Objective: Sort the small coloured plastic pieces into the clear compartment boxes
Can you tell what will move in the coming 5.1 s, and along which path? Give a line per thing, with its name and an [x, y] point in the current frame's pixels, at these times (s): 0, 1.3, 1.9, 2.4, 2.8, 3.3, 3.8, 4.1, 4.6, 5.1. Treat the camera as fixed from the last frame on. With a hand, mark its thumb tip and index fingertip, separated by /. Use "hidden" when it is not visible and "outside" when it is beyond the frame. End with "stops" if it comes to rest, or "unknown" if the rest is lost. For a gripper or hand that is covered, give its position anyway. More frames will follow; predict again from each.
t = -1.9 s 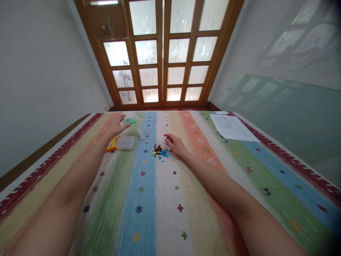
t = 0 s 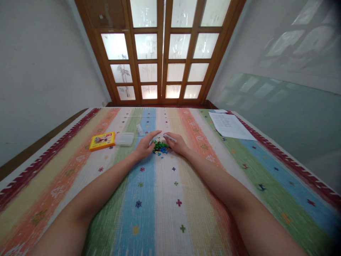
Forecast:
clear plastic box: [160, 139] [158, 137] [159, 133] [158, 133] [160, 132] [167, 131] [160, 128] [157, 124] [108, 128] [111, 129]
yellow cardboard box: [102, 142] [102, 142] [102, 142] [102, 142] [102, 142] [102, 142] [92, 140] [96, 135] [99, 134] [105, 134]
left hand: [153, 145]/[161, 132] [158, 138]/[156, 127] [157, 135]/[154, 124] [158, 136]/[152, 125] [152, 134]/[149, 122] [113, 146]/[110, 136] [120, 143]/[117, 134] [122, 136]/[119, 129] [106, 132]/[105, 123] [108, 133]/[109, 126]
right hand: [166, 138]/[163, 137] [160, 144]/[157, 131] [161, 141]/[163, 128] [161, 140]/[164, 128] [164, 139]/[165, 127] [170, 133]/[172, 126] [165, 130]/[163, 125] [160, 126]/[159, 121] [118, 130]/[116, 124] [140, 127]/[144, 126]

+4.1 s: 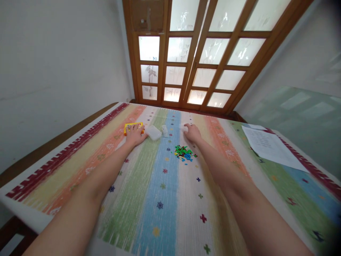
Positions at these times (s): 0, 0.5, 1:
clear plastic box: [184, 129] [141, 124] [141, 125]
left hand: [148, 134]/[145, 127] [135, 127]/[136, 118] [136, 128]/[137, 122]
right hand: [186, 132]/[185, 126] [145, 127]/[145, 121] [167, 128]/[170, 128]

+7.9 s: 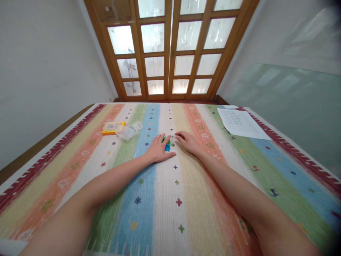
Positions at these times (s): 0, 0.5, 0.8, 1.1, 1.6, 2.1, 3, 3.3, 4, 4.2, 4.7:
yellow cardboard box: [113, 129] [113, 129] [113, 129] [113, 129] [113, 129] [113, 129] [113, 129] [113, 129] [113, 129] [113, 129] [105, 127]
clear plastic box: [126, 134] [126, 134] [126, 134] [126, 134] [126, 134] [126, 134] [126, 134] [126, 134] [118, 134] [112, 138] [103, 135]
pile of small coloured plastic pieces: [167, 144] [171, 139] [171, 133] [171, 134] [164, 135] [165, 131] [153, 132] [152, 133] [150, 132] stops
left hand: [175, 154]/[171, 136] [174, 140]/[173, 137] [170, 132]/[170, 133] [172, 135]/[174, 132] [168, 138]/[169, 131] [167, 132]/[168, 130] [156, 132]/[157, 132] [157, 136]/[157, 129] [149, 128]/[149, 124] [146, 128]/[145, 123] [137, 127]/[138, 124]

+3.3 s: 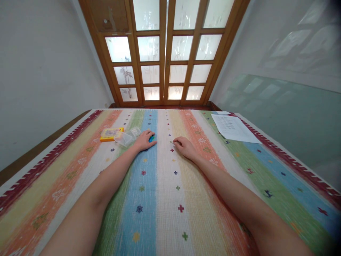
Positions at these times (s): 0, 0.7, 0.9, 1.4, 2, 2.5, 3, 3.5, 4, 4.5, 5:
yellow cardboard box: [112, 136] [112, 136] [112, 136] [104, 134] [98, 133] stops
clear plastic box: [125, 139] [118, 140] [112, 144] [98, 143] stops
small clear plastic case: [135, 132] [135, 132] [135, 132] [135, 132] [136, 126] [117, 129] [117, 131] stops
pile of small coloured plastic pieces: [151, 139] [149, 138] [147, 138] [147, 138] [147, 138] [147, 138] [147, 138] [148, 138] [138, 140] [127, 142] [123, 146]
left hand: [156, 142]/[155, 135] [148, 134]/[148, 130] [145, 134]/[144, 129] [136, 133]/[137, 130] [137, 130]/[137, 124] [119, 133]/[118, 127] [121, 139]/[117, 129] [149, 141]/[149, 133] [151, 136]/[151, 136] [130, 142]/[131, 143] [127, 146]/[127, 143]

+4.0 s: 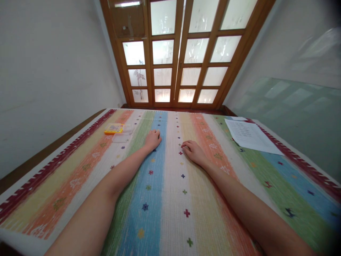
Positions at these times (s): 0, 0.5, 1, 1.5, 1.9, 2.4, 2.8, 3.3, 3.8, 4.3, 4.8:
pile of small coloured plastic pieces: [147, 140] [137, 141] [133, 145] [132, 144] [133, 145] [128, 146] stops
left hand: [160, 137]/[160, 137] [140, 141]/[140, 142] [137, 145]/[137, 142] [138, 146]/[137, 142] [137, 145]/[138, 145] [129, 142]/[129, 142] [121, 138]/[122, 139] [119, 135]/[121, 135] [125, 136]/[125, 137] [152, 142]/[153, 140] [171, 150]/[169, 139]
right hand: [184, 148]/[182, 148] [184, 148]/[181, 148] [184, 148]/[182, 149] [184, 148]/[181, 149] [184, 148]/[182, 149] [184, 148]/[182, 148] [184, 148]/[182, 148] [184, 148]/[182, 149] [184, 148]/[182, 149] [183, 148]/[181, 148] [176, 149]/[176, 143]

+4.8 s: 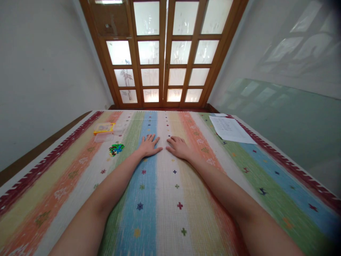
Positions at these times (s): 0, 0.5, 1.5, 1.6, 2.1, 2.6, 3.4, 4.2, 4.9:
pile of small coloured plastic pieces: [116, 149] [116, 149] [116, 149] [116, 149] [116, 149] [116, 149] [116, 149] [116, 149] [125, 146]

